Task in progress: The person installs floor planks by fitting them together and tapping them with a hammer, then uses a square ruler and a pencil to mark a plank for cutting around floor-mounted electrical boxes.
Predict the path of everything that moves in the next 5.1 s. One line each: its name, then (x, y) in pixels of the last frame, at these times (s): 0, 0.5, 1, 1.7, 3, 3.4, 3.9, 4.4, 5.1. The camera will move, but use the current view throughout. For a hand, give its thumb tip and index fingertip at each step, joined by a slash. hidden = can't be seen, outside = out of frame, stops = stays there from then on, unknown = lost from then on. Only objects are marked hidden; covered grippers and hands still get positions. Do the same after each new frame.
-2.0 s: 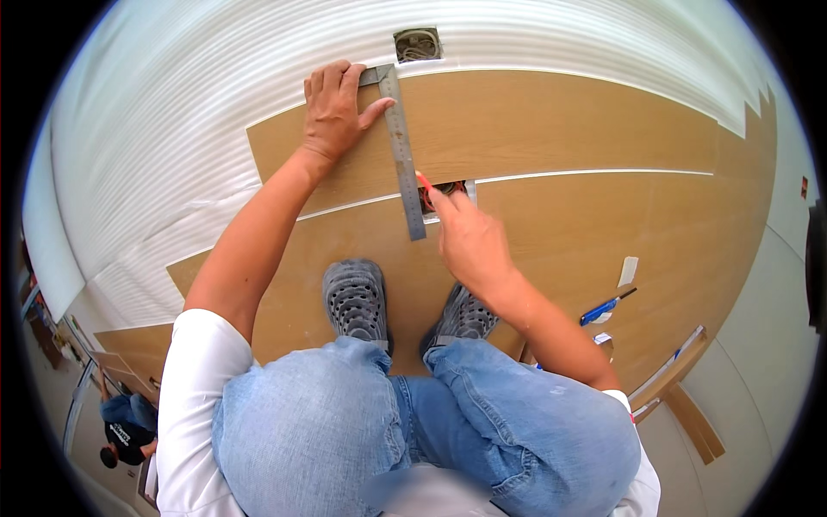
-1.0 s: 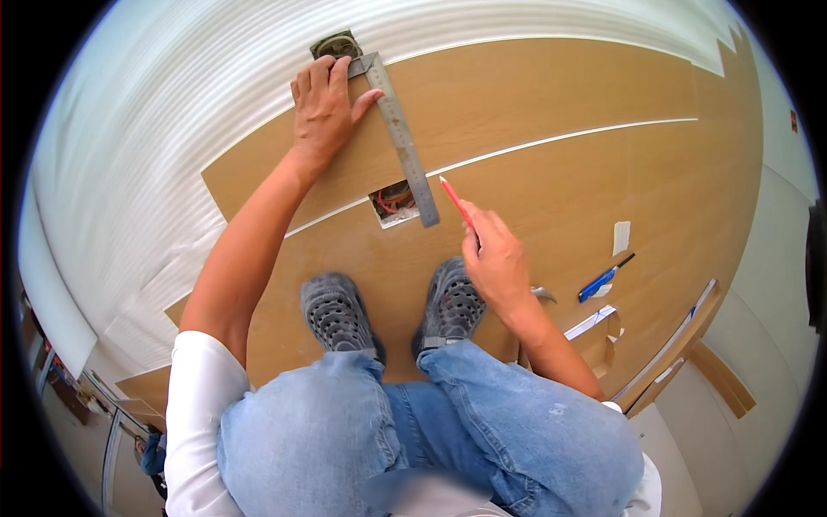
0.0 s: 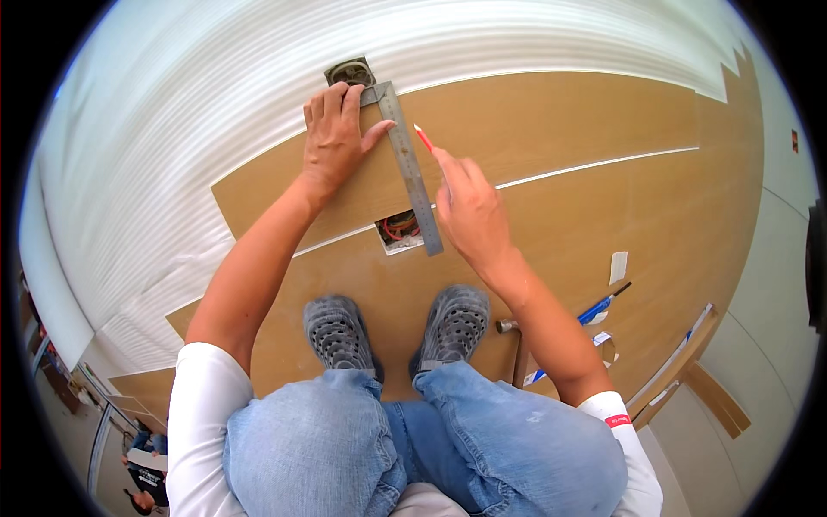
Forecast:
red pencil: (426, 142) (410, 116) (473, 216) (412, 253) (581, 208) (615, 162) (638, 175) (633, 154) (634, 152)
metal square ruler: (410, 165) (410, 166) (410, 168) (386, 236) (570, 245) stops
long wood-look floor plank: (472, 132) (472, 132) (472, 132) (472, 132) (464, 121) (470, 129) (464, 131) (457, 95) (446, 111)
left hand: (387, 122)/(360, 85) (387, 121)/(361, 85) (376, 112)/(359, 83) (305, 228)/(297, 210) (227, 217)/(227, 227) (176, 233)/(188, 237) (138, 268)/(152, 260) (127, 223)/(142, 216) (149, 208)/(161, 198)
right hand: (447, 188)/(439, 150) (432, 159)/(422, 126) (482, 245)/(483, 210) (416, 268)/(423, 242) (573, 212)/(583, 213) (593, 152)/(586, 155) (615, 158)/(611, 159) (609, 136)/(607, 142) (603, 134)/(602, 140)

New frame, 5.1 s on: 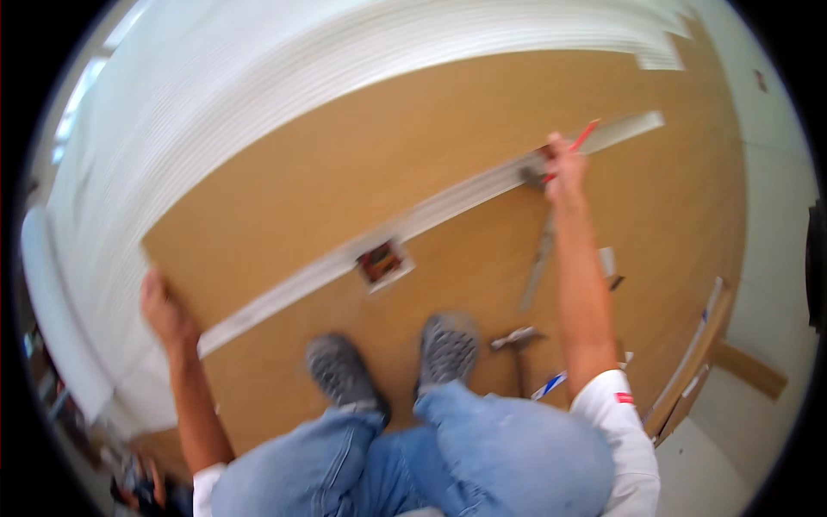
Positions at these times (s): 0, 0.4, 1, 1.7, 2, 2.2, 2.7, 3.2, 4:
red pencil: (581, 138) (542, 111) (536, 109) (538, 110) (510, 109) (524, 116) (540, 129) (564, 141) (542, 117)
long wood-look floor plank: (394, 149) (364, 146) (370, 142) (375, 140) (408, 120) (424, 120) (434, 111) (449, 123) (384, 150)
left hand: (148, 273)/(158, 264) (173, 244)/(183, 243) (195, 233)/(199, 244) (224, 225)/(201, 242) (209, 238)/(193, 250) (210, 234)/(208, 252) (175, 250)/(182, 261) (147, 286)/(159, 291) (225, 247)/(209, 271)
right hand: (547, 131)/(548, 137) (525, 118)/(524, 128) (522, 117)/(525, 134) (529, 116)/(533, 134) (509, 122)/(515, 134) (514, 124)/(522, 140) (520, 127)/(512, 136) (542, 132)/(536, 140) (529, 121)/(531, 143)

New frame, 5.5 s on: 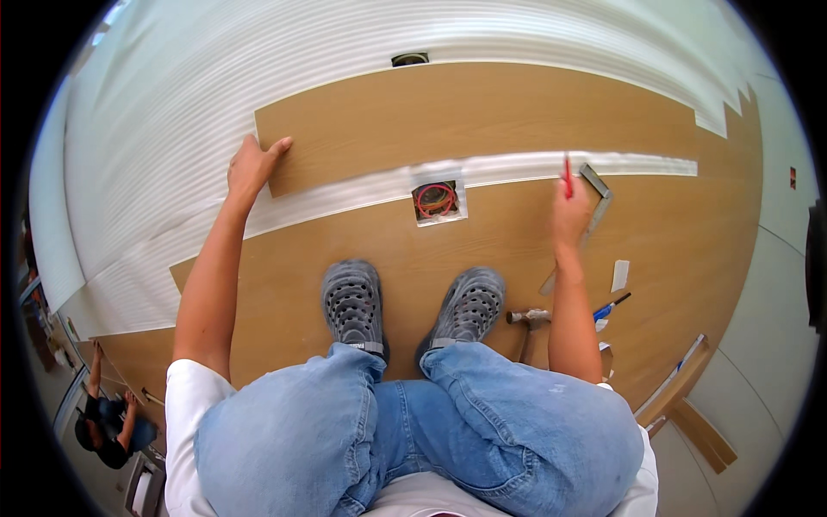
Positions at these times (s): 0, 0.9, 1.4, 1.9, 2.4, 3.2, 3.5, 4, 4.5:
red pencil: (567, 177) (542, 222) (537, 243) (394, 206) (430, 195) (424, 193) (445, 185) (470, 208) (462, 218)
metal square ruler: (587, 233) (545, 215) (549, 218) stops
short white foam strip: (435, 176) (435, 176) (435, 176) (435, 176) (431, 174) (423, 170) (428, 169) (463, 183) (446, 188)
left hand: (290, 139)/(261, 152) (384, 197)/(412, 182) (396, 193)/(408, 174) (382, 204)/(397, 185) (411, 205)/(417, 184) (395, 203)/(412, 169) (394, 203)/(407, 170) (391, 204)/(406, 171) (411, 195)/(412, 172)
right hand: (556, 181)/(560, 178) (550, 228)/(547, 202) (538, 243)/(531, 233) (420, 192)/(411, 179) (437, 181)/(428, 174) (433, 184)/(433, 176) (446, 183)/(449, 175) (479, 207)/(482, 203) (462, 217)/(460, 199)

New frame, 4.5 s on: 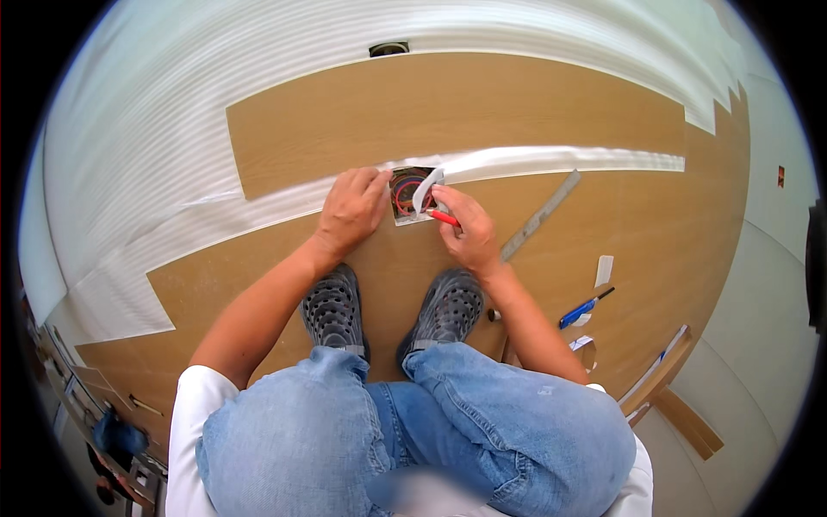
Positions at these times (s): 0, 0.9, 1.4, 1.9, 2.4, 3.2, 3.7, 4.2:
red pencil: (442, 217) (470, 180) (545, 151) (548, 157) (592, 120) (402, 166) (385, 137) (382, 134)
long wood-look floor plank: (452, 102) (452, 102) (471, 104) (490, 99) (459, 46) (436, 27) stops
short white foam strip: (425, 187) (387, 191) stops
curved white foam strip: hidden hidden hidden hidden hidden (425, 158) (394, 146) (389, 153)
left hand: (388, 193)/(390, 169) (413, 256)/(405, 242) (247, 158)/(244, 161) (197, 133)/(218, 134) (143, 138)/(155, 128) (298, 111)/(298, 98) (375, 164)/(377, 149) (380, 160)/(381, 151)
right hand: (441, 216)/(440, 197) (467, 175)/(470, 159) (528, 150)/(538, 143) (529, 147)/(526, 149) (559, 108)/(569, 119) (423, 169)/(416, 149) (396, 152)/(397, 138) (393, 152)/(395, 148)

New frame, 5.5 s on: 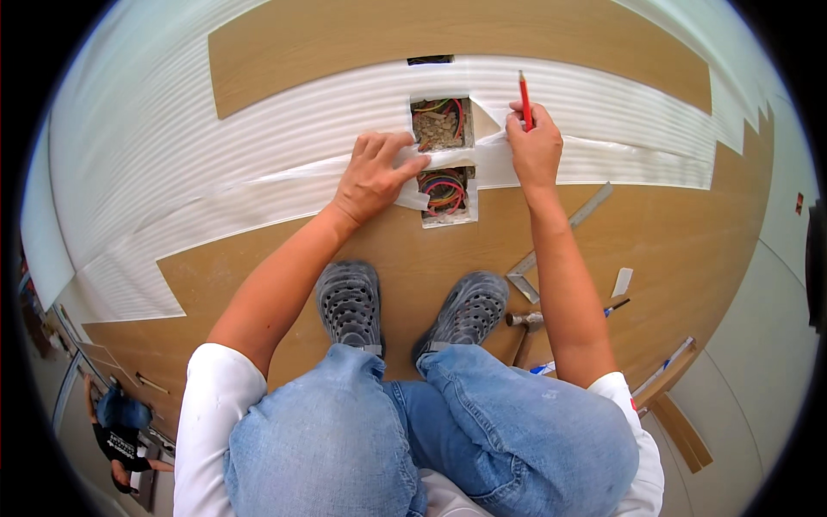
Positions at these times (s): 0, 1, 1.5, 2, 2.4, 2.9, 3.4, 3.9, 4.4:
red pencil: (525, 101) (492, 128) (494, 124) (431, 196) (551, 206) (547, 226) (561, 224) (451, 191) (441, 188)
metal square ruler: (566, 226) (566, 226) (566, 226) (566, 226) (566, 226) (566, 230) (560, 216) (447, 166) (431, 164)
short white foam strip: (413, 199) (413, 199) (413, 199) (414, 207) (530, 221) (602, 244) stops
curved white foam strip: (491, 138) (477, 151) (466, 164) (407, 317) stops
left hand: (404, 167)/(427, 160) (468, 148)/(468, 139) (453, 164)/(453, 158) (391, 192)/(407, 175) (381, 190)/(406, 171) (379, 188)/(400, 169) (376, 195)/(405, 175) (377, 195)/(406, 173) (380, 197)/(411, 170)
right hand: (513, 115)/(512, 108) (478, 150)/(494, 147) (483, 152)/(494, 148) (430, 202)/(432, 186) (540, 219)/(545, 216) (523, 238)/(544, 237) (533, 232)/(543, 235) (450, 203)/(459, 203) (437, 202)/(448, 203)

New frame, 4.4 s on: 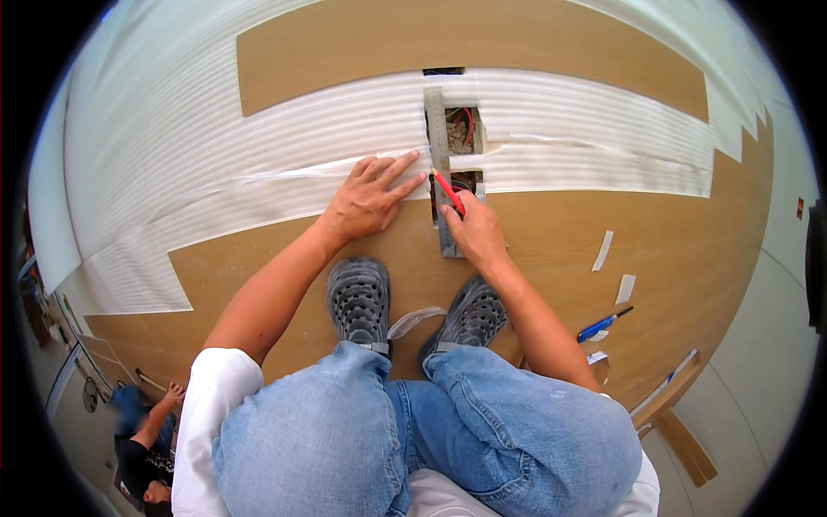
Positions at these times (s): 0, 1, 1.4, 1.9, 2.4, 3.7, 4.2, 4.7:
red pencil: (450, 193) (484, 125) (452, 106) (454, 108) (452, 109) (448, 107) stops
metal square ruler: (441, 168) (445, 110) (430, 109) (434, 112) (433, 115) stops
left hand: (391, 200)/(421, 174) (432, 165)/(423, 171) (430, 160)/(419, 163) (428, 170)/(419, 166) (415, 191)/(420, 182) stops
right hand: (445, 206)/(455, 207) (460, 147)/(463, 134) (441, 134)/(447, 132) (441, 135)/(448, 133) (440, 136)/(445, 132) (434, 134)/(438, 131) stops

